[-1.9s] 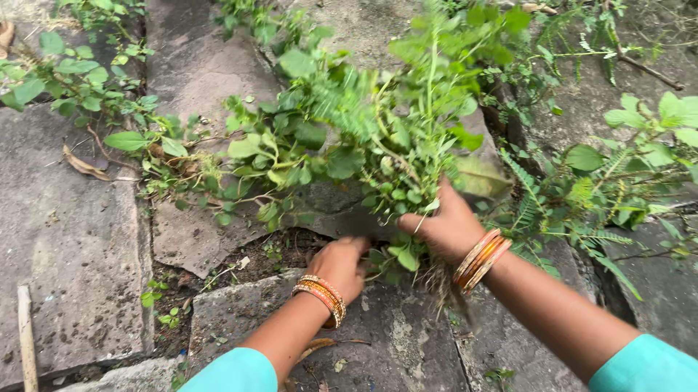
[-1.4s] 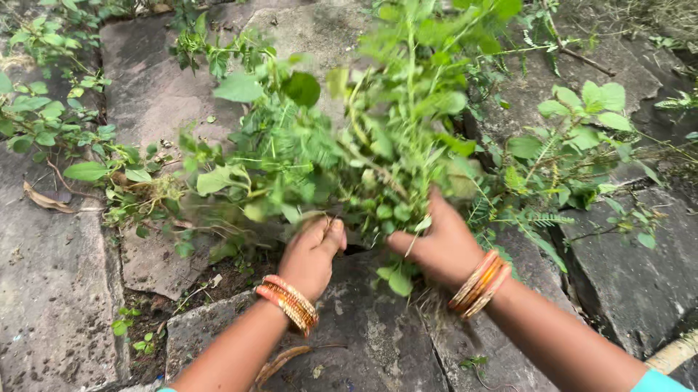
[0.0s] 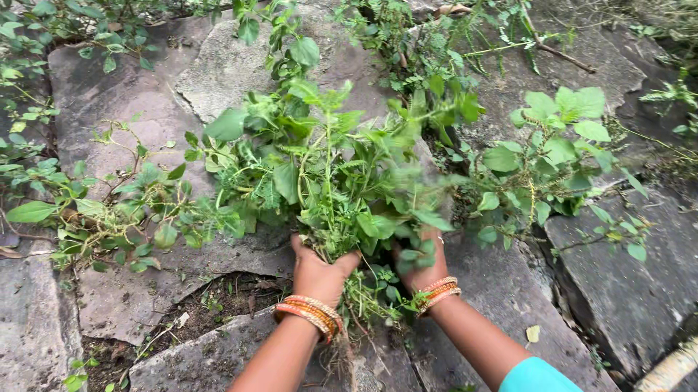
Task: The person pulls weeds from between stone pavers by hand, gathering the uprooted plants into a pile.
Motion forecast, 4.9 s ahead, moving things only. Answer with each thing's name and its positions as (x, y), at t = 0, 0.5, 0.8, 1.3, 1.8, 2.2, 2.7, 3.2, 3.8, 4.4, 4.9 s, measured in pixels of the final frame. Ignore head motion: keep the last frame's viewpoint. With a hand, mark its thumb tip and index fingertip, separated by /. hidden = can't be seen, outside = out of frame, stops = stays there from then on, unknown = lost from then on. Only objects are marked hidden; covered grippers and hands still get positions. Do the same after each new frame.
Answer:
large bunch of leafy weeds: (333, 196) (330, 197) (320, 197) (306, 199) (316, 195) (357, 195) (398, 167) (413, 131) (430, 133) (436, 140) (407, 167)
broad-leaved weed clump: (534, 163) (534, 163) (534, 163) (534, 163) (534, 163) (534, 163) (540, 160) (538, 137) (523, 137) (534, 146) (491, 194)
left hand: (357, 254)/(307, 230) (355, 262)/(298, 236) (349, 268)/(308, 239) (338, 268)/(295, 245) (343, 269)/(297, 242) (371, 283)/(339, 243) (420, 250)/(375, 215) (434, 205)/(390, 178) (442, 213)/(399, 181) (454, 217)/(404, 183) (430, 244)/(391, 208)
right hand: (402, 242)/(407, 224) (423, 226)/(420, 233) (451, 255)/(445, 247) (380, 281)/(384, 251) (380, 241)/(379, 233) (420, 247)/(415, 238) (466, 247)/(501, 234) (473, 196)/(521, 189) (478, 193)/(480, 194) (487, 192)/(480, 191) (434, 252)/(435, 252)

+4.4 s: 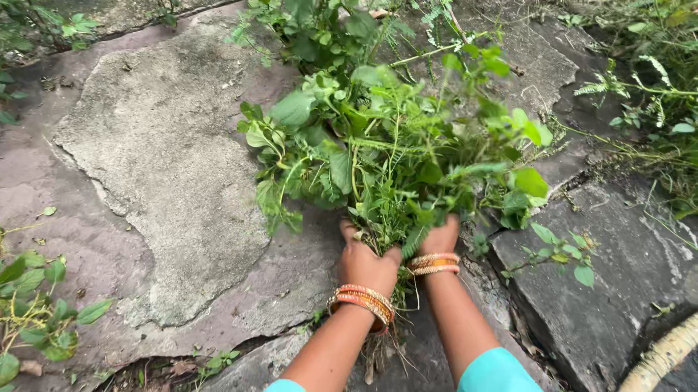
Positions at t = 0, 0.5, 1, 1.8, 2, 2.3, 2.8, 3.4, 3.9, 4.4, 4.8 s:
large bunch of leafy weeds: (365, 169) (336, 204) (392, 222) (379, 205) (338, 190) (322, 180) (332, 183) (333, 189) (295, 199) (323, 227) (480, 194)
broad-leaved weed clump: (474, 158) (430, 228) (512, 254) (564, 219) (553, 237) (511, 218) (439, 158) (456, 163) (412, 246) (439, 277) (661, 231)
left hand: (394, 253)/(339, 219) (370, 289)/(325, 252) (425, 321)/(375, 273) (405, 292)/(361, 251) (373, 280)/(330, 246) (354, 274)/(304, 244) (360, 274)/(314, 240) (361, 283)/(321, 249) (331, 297)/(322, 267) (315, 296)/(362, 287) (517, 316)/(512, 275)
right hand: (437, 208)/(431, 207) (383, 289)/(386, 286) (436, 300)/(435, 306) (507, 258)/(504, 257) (504, 273)/(500, 275) (451, 257)/(467, 252) (413, 226)/(430, 219) (417, 222)/(440, 202) (350, 294)/(363, 270) outside/(384, 274) (493, 344)/(516, 301)

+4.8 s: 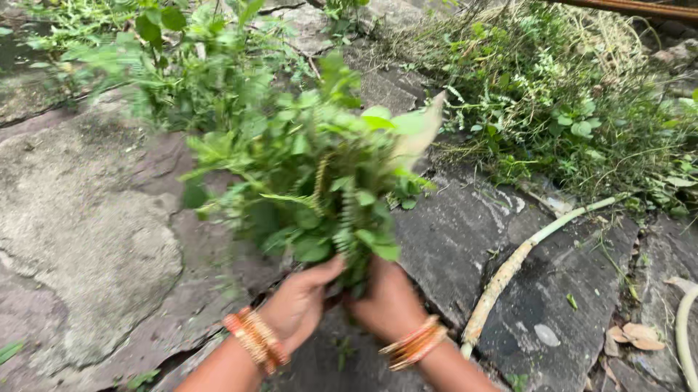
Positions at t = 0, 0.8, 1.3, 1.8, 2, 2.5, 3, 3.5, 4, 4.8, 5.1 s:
large bunch of leafy weeds: (311, 185) (469, 127) (469, 127) (469, 127) (469, 127) hidden hidden hidden hidden hidden hidden
left hand: (337, 255)/(350, 237) (414, 211)/(377, 177) (208, 271)/(209, 200) outside outside outside outside outside outside outside outside
right hand: (347, 289)/(360, 256) (454, 170)/(461, 155) (279, 205)/(279, 187) (69, 370)/(79, 334) outside outside outside outside outside outside outside

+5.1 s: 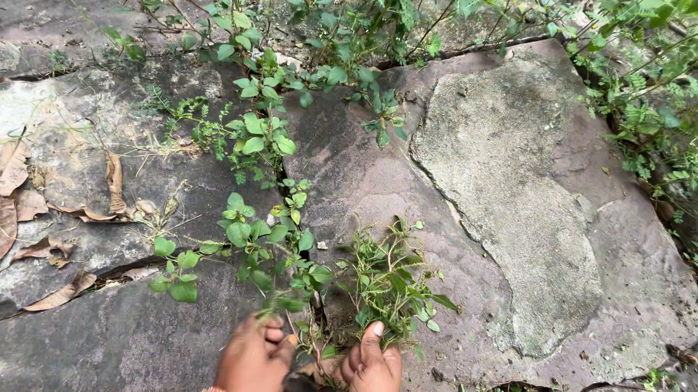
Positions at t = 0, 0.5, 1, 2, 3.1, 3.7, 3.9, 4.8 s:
bunch of wiry small-leaved weeds: (387, 278) (378, 294) (353, 246) (419, 231) (270, 154) (318, 182) (354, 215) (334, 236)
left hand: (294, 337)/(281, 323) (330, 341)/(325, 339) (293, 300)/(296, 284) (327, 301)/(331, 290) (259, 228)/(261, 215) (285, 259)/(285, 258) (276, 264)/(269, 254) (292, 258)/(295, 237)
right hand: (378, 323)/(371, 345) (382, 342)/(372, 354) (360, 300)/(360, 291) (403, 291)/(393, 309) (296, 209)/(307, 175) (335, 246)/(337, 246) (367, 283)/(368, 269) (334, 295)/(329, 295)

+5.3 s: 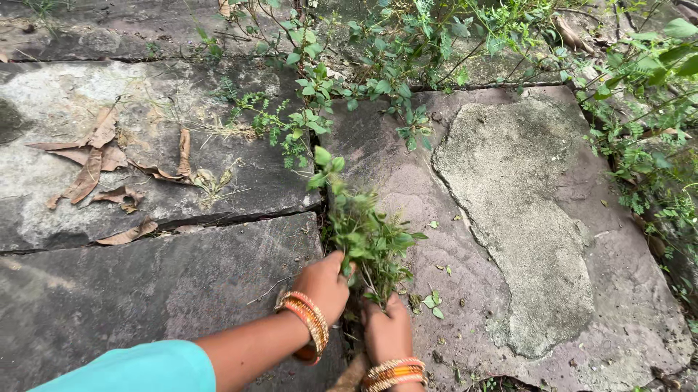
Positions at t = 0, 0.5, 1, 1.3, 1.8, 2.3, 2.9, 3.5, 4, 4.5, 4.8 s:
bunch of wiry small-leaved weeds: (373, 242) (445, 195) (383, 167) (328, 147) (334, 141) (356, 158) (313, 118) (310, 113) (332, 126) outside (396, 34)
left hand: (340, 270)/(342, 264) (292, 214)/(296, 216) (277, 203)/(268, 204) (278, 195)/(272, 194) (285, 187)/(277, 179) (282, 178)/(273, 169) (270, 163)/(268, 163) (259, 155)/(256, 157) (318, 164)/(318, 168) (331, 58)/(335, 73) (355, 116)/(359, 123)
right hand: (368, 297)/(366, 298) (427, 245)/(424, 250) (367, 216)/(374, 223) (317, 189)/(339, 187) (331, 187)/(333, 183) (358, 212)/(356, 213) (317, 163)/(331, 146) (317, 158)/(325, 145) (331, 164)/(332, 167) (358, 51)/(360, 62) (417, 90)/(415, 96)

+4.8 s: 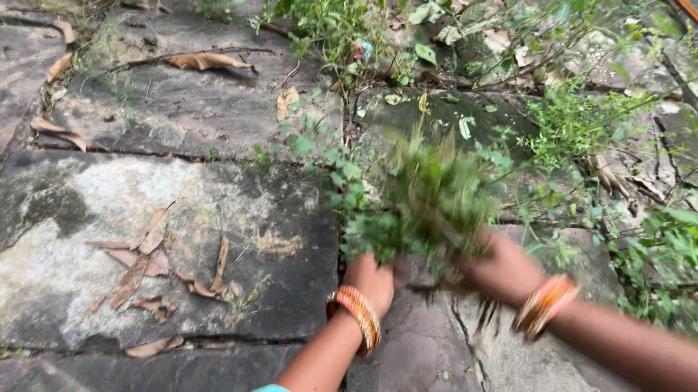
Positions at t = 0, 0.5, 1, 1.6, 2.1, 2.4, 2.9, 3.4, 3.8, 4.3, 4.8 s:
bunch of wiry small-leaved weeds: (438, 201) (417, 234) (395, 173) (400, 152) (405, 154) (415, 164) (434, 171) (438, 171) (493, 216) (475, 188) (451, 176)
left hand: (387, 262)/(391, 265) (390, 282)/(384, 279) (367, 221)/(363, 203) (390, 214)/(386, 196) (389, 211)/(387, 202) (405, 237)/(398, 231) (417, 232)/(412, 230) (424, 230)/(421, 223) (439, 244)/(434, 231) (467, 255)/(464, 226) (449, 233)/(447, 209)
right hand: (451, 262)/(448, 262) (439, 290)/(442, 263) (412, 207)/(425, 183) (404, 194)/(398, 186) (403, 193)/(397, 196) (413, 202)/(405, 203) (423, 215)/(416, 213) (429, 205)/(420, 205) (492, 271)/(485, 265) (464, 228)/(477, 225) (454, 205)/(461, 187)

